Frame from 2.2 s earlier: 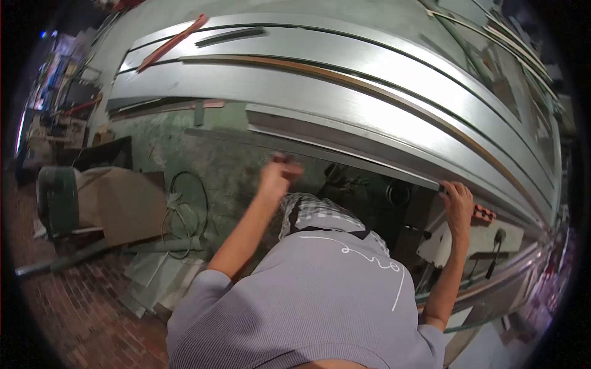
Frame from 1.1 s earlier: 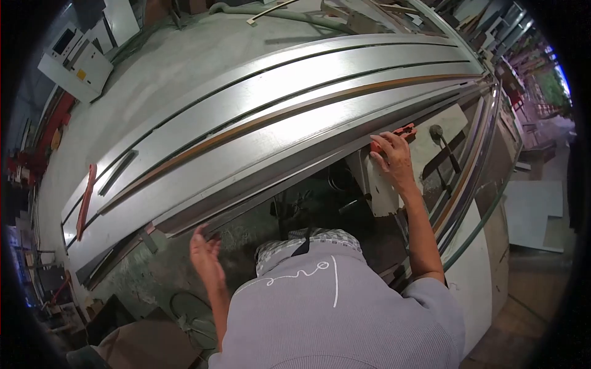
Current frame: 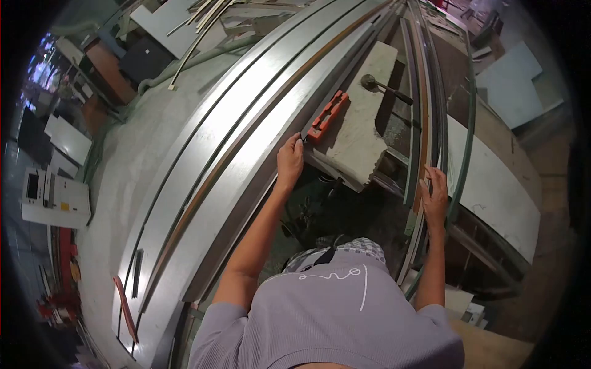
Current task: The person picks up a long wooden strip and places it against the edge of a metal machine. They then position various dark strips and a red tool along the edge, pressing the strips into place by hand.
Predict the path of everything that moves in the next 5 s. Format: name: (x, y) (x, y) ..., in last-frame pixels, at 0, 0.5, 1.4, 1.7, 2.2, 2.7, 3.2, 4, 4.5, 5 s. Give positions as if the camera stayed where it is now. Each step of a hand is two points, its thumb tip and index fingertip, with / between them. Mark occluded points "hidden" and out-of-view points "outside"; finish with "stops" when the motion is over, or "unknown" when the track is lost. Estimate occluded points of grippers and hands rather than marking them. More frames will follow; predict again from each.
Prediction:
dark gray strip: (346, 69) (350, 67) (339, 11) (291, 30) (220, 129) (214, 169) stops
long wood-grain strip: (425, 120) (425, 120) (425, 120) (425, 120) (425, 120) (424, 128) (424, 125) (211, 181) (193, 268) (185, 290)
left hand: (299, 139)/(297, 133) (314, 113)/(313, 119) (257, 52)/(252, 54) (149, 139)/(148, 139) (123, 284)/(121, 280) (117, 281)/(110, 275) (204, 263)/(197, 242) (102, 288)/(104, 261) (116, 348)/(111, 332) outside
right hand: (422, 181)/(427, 167) (440, 208)/(446, 196) (442, 235)/(447, 226) (425, 230)/(431, 220) (397, 232)/(414, 219) (411, 222)/(425, 207) (423, 229)/(417, 222) (299, 232)/(304, 197) (254, 220)/(234, 212) (190, 298)/(186, 299)

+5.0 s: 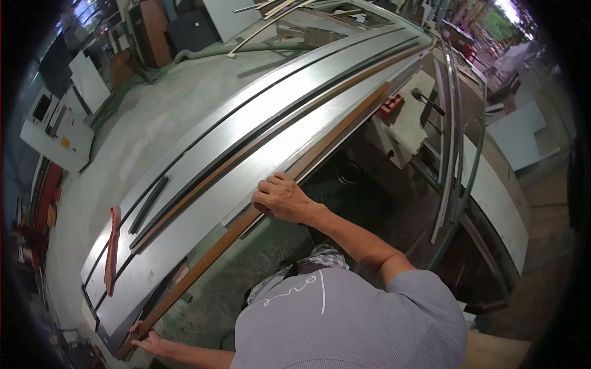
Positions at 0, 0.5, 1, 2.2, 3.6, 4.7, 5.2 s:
long wood-grain strip: (295, 171) (291, 184) (298, 175) (324, 157) (349, 144) (338, 145) (370, 115)
left hand: (130, 342)/(129, 328) (133, 329)/(133, 313) (153, 293)/(160, 281) (191, 272)/(199, 270) (310, 162)/(316, 164) (281, 198)/(279, 197) (320, 160)/(313, 160)
right hand: (265, 204)/(263, 201) (261, 221)/(261, 209) (311, 168)/(309, 158) (339, 145)/(340, 138) (392, 81)/(394, 82) (356, 133)/(346, 125) (380, 109)/(375, 93)

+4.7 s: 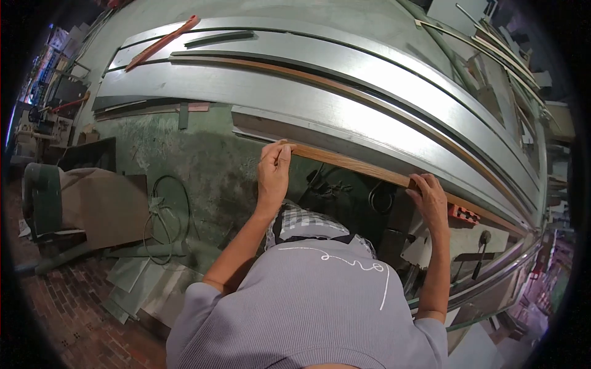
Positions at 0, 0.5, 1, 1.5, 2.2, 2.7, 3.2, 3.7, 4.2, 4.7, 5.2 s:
long wood-grain strip: (392, 177) (442, 196) (480, 211) (497, 220) (500, 220) (507, 225) (514, 180) (469, 139) (416, 111) (427, 113) (427, 113)
gray strip with green core: (471, 282) (471, 282) (471, 282) (471, 282) (471, 282) (471, 282) (471, 282) (471, 282) (474, 280) (489, 290) (444, 230)
left hand: (287, 148)/(289, 145) (356, 167)/(354, 159) (431, 190)/(429, 185) (461, 204)/(458, 201) (473, 209)/(469, 206) (483, 218)/(481, 211) (483, 125)/(488, 122) (307, 32)/(309, 28) (239, 45)/(241, 35) (252, 41)/(259, 29) (428, 252)/(453, 222)
right hand: (412, 192)/(416, 175) (452, 207)/(467, 193) (446, 294)/(456, 291) (413, 332)/(419, 331) (403, 336)/(408, 333) (443, 308)/(453, 305) (460, 277)/(471, 273) (406, 308)/(420, 316) (406, 304)/(417, 309) (443, 325)/(438, 322) (358, 230)/(360, 193)

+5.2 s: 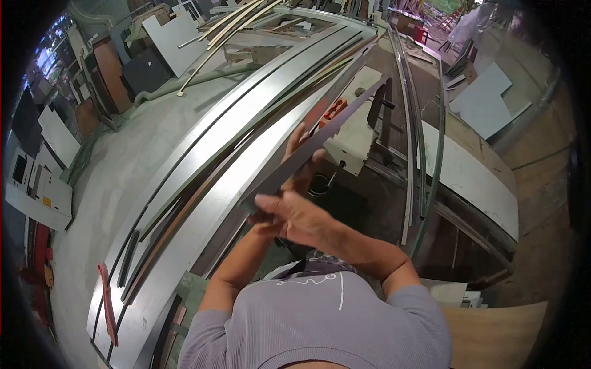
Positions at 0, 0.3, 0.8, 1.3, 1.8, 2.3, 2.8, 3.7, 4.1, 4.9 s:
gray strip with green core: (323, 136) (286, 125) (281, 155) (264, 183) (254, 202) (260, 182) (278, 162) (286, 158) (285, 158) (279, 166)
left hand: (320, 153)/(304, 131) (266, 131)/(263, 120) (218, 181)/(208, 168) (164, 364)/(159, 346) (168, 366)/(162, 348) (164, 326)/(163, 305) (201, 251)/(205, 242) (260, 182)/(272, 184) (262, 183)/(272, 187) (218, 230)/(226, 232)
right hand: (265, 198)/(254, 193) (345, 151)/(331, 150) (364, 107)/(353, 95) (278, 177)/(266, 167) (269, 196)/(258, 189) (282, 163)/(279, 154) (313, 106)/(315, 106) (292, 134)/(283, 125) (289, 159)/(276, 152) (292, 156)/(279, 151)

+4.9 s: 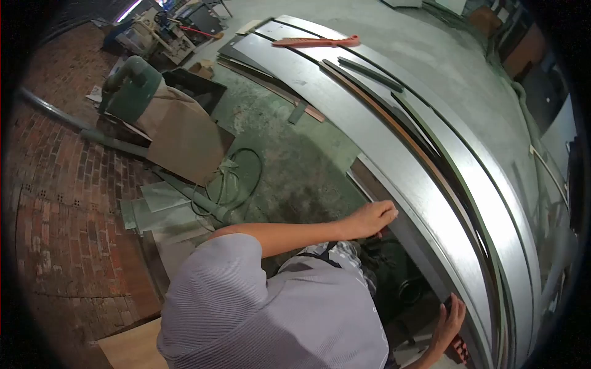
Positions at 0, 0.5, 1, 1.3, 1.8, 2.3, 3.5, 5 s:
gray strip with green core: (441, 286) (455, 304) (459, 326) (463, 332) (460, 363) (477, 360) (478, 367) (513, 344)
left hand: (396, 212)/(392, 218) (427, 252)/(419, 253) (448, 288)/(441, 285) (459, 299)/(451, 297) (458, 358)/(454, 355) (472, 333)/(469, 327) (474, 362)/(477, 352) (523, 294)/(526, 288)
right hand: (443, 309)/(454, 297) (460, 332)/(468, 321) (468, 348)/(473, 344) (474, 353)/(477, 349) outside outside outside outside

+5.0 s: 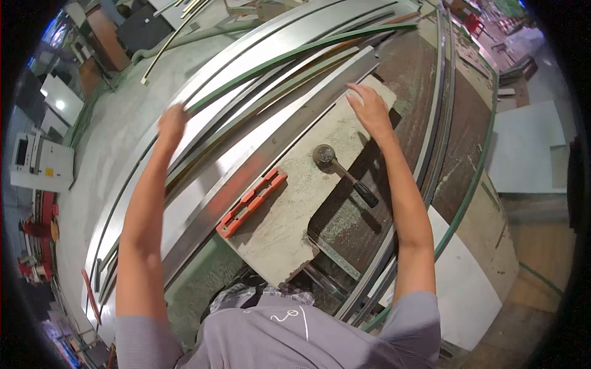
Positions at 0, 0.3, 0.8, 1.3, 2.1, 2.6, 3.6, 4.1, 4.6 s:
gray strip with green core: (300, 53) (262, 89) (221, 120) (194, 149) stops
long gray strip with pale edge: (427, 152) (427, 152) (427, 152) (381, 253) (360, 291) (170, 322) (111, 344) (114, 341) (116, 350)
left hand: (188, 115)/(181, 114) (131, 200)/(127, 197) (121, 233)/(114, 225) (113, 286)/(112, 281) (130, 316)/(125, 307) outside/(145, 364) (90, 364)/(90, 358) (94, 357)/(94, 352) (104, 362)/(104, 357)
right hand: (351, 97)/(354, 85) (419, 197)/(433, 186) (362, 273)/(385, 264) (319, 327)/(344, 323) outside/(313, 366) outside (121, 337)/(110, 336) (115, 348)/(109, 347) (118, 356)/(112, 352)

